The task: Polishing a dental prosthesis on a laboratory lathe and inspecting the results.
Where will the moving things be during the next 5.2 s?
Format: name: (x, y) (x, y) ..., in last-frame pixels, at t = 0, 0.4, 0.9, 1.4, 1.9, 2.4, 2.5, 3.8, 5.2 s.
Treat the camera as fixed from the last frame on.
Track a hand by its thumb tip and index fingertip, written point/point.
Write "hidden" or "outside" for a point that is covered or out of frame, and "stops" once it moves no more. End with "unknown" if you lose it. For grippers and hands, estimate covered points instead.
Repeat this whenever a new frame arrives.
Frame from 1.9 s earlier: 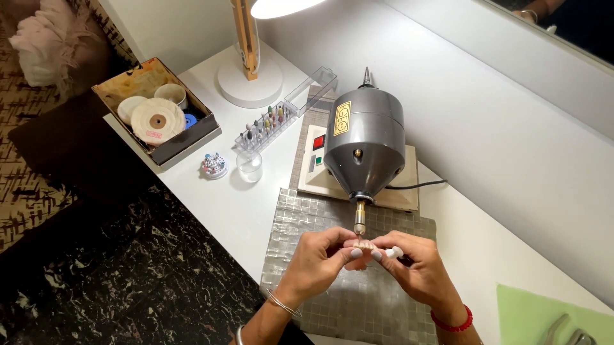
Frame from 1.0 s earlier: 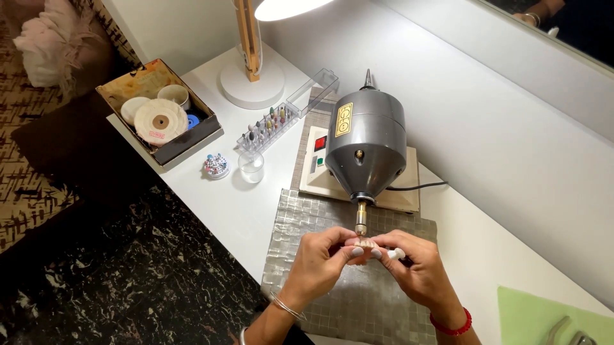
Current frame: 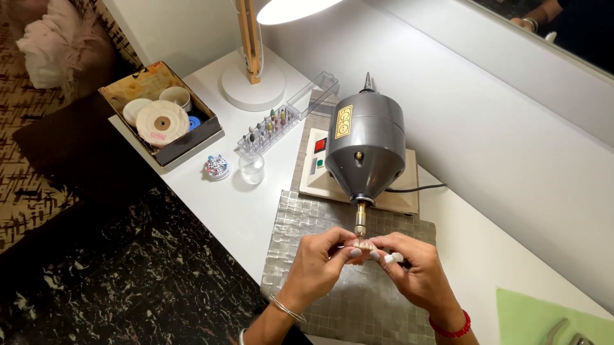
pink denture with white teeth: (362, 248) (360, 249) (361, 249) (362, 249) (362, 249) (362, 248) (362, 249) (349, 249) (357, 249)
white toothbrush: (398, 259) (397, 260) (401, 261) (400, 259) (401, 261) (397, 259) (399, 260) (380, 267) (388, 279)
left hand: (357, 248)/(356, 246) (352, 250)/(355, 244) (357, 248)/(358, 248) (355, 247)/(357, 243) (357, 247)/(357, 245) (356, 246)/(358, 240) (358, 246)/(357, 244) (344, 252)/(343, 246) (356, 247)/(357, 236)
right hand: (378, 253)/(368, 245) (377, 255)/(367, 246) (376, 255)/(368, 249) (379, 253)/(368, 244) (380, 253)/(368, 245) (378, 252)/(367, 243) (382, 254)/(370, 246) (362, 260)/(361, 255) (367, 258)/(365, 250)

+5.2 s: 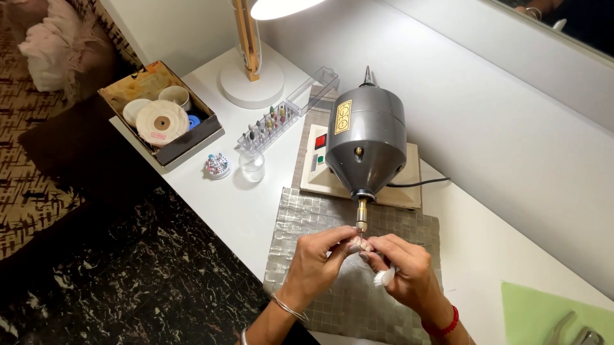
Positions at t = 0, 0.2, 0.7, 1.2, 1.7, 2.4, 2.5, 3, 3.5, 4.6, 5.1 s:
pink denture with white teeth: (358, 244) (358, 243) (358, 245) (358, 243) (358, 244) (353, 244) (354, 245) (353, 245) (354, 244) (359, 260) (369, 272)
white toothbrush: (390, 274) (390, 273) (390, 274) (390, 273) (390, 274) (380, 253) (382, 243) (380, 243) (399, 245) (387, 247) (386, 237)
left hand: (356, 243)/(358, 232) (356, 242)/(358, 232) (355, 243)/(358, 233) (359, 242)/(359, 232) (358, 243)/(359, 233) (354, 244)/(356, 241) (352, 245)/(354, 241) (354, 242)/(348, 245) (344, 247)/(350, 234) (344, 246)/(357, 243) (358, 258)/(364, 249)
right hand: (368, 253)/(366, 245) (367, 252)/(366, 244) (369, 254)/(367, 246) (368, 252)/(365, 243) (369, 253)/(366, 245) (378, 251)/(375, 257) (383, 239)/(389, 249) (380, 237)/(388, 249) (374, 260)/(381, 247) (372, 249)/(379, 273) (371, 240)/(377, 263)

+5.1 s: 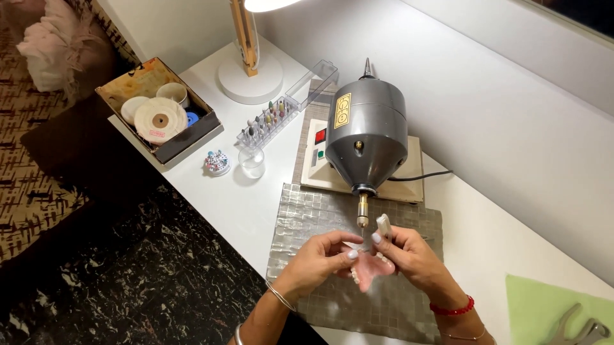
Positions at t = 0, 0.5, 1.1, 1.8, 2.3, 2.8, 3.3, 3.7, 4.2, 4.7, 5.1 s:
pink denture with white teeth: (370, 268) (357, 240) (375, 248) (378, 244) (377, 244) (374, 240) (363, 233) (370, 244) (376, 248) (379, 245) (379, 243)
white toothbrush: (388, 233) (388, 237) (408, 237) (411, 234) (410, 234) (405, 231) (392, 238) (397, 250) (397, 243) (411, 242) (408, 241)
left hand: (359, 254)/(365, 245) (356, 259)/(345, 250) (356, 244)/(357, 239) (355, 240)/(357, 240) (355, 238)/(357, 238) (354, 233)/(357, 233) (354, 242)/(347, 213) (353, 239)/(361, 231) (359, 247)/(360, 239) (365, 255)/(363, 237) (365, 251)/(364, 236)
right hand: (372, 236)/(379, 259) (363, 248)/(368, 248) (388, 246)/(382, 234) (394, 249)/(383, 225) (389, 251)/(383, 225) (384, 249)/(381, 221) (362, 250)/(376, 238) (376, 262)/(379, 236) (372, 274)/(375, 242) (378, 264)/(384, 245) (380, 264)/(387, 246)

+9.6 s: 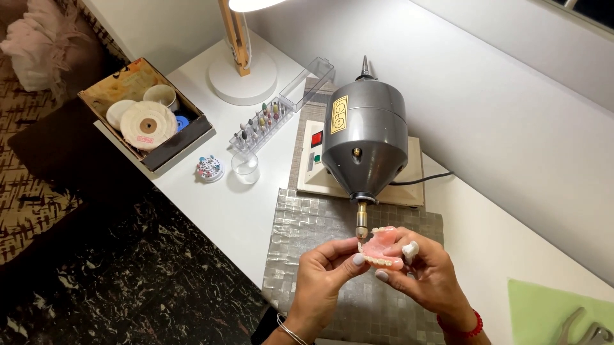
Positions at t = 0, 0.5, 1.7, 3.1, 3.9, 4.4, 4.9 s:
right hand: (377, 272)/(385, 257) (378, 272)/(387, 256) (376, 273)/(390, 261) (377, 275)/(398, 269) (378, 273)/(386, 258) (378, 272)/(396, 267) (378, 270)/(393, 262)

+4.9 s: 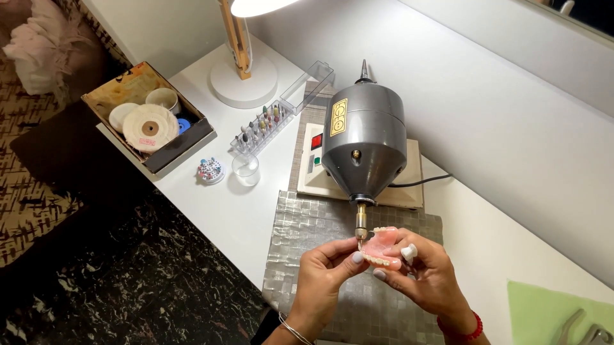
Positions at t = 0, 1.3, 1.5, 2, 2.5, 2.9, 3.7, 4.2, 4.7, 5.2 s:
pink denture with white teeth: (379, 249) (380, 252) (379, 252) (379, 252) (379, 251) (378, 252) (371, 265) (368, 264) (376, 264) (375, 261)
white toothbrush: (409, 254) (409, 258) (409, 259) (408, 259) (408, 257) (406, 259) (389, 259) (388, 253) (413, 248) (406, 244)
left hand: (363, 257)/(362, 241) (363, 260)/(362, 243) (363, 261)/(362, 244) (362, 260)/(361, 243) (363, 259)/(361, 242) (362, 259)/(361, 242) (362, 267)/(360, 243) (368, 263)/(378, 249) (362, 270)/(363, 248) (363, 271)/(359, 248)
right hand: (377, 271)/(392, 263) (375, 275)/(398, 270) (375, 275)/(399, 270) (375, 275)/(398, 270) (374, 275)/(397, 268) (374, 275)/(394, 269) (390, 259)/(385, 261) (384, 252)/(398, 266) (391, 255)/(389, 239) (380, 251)/(377, 239)

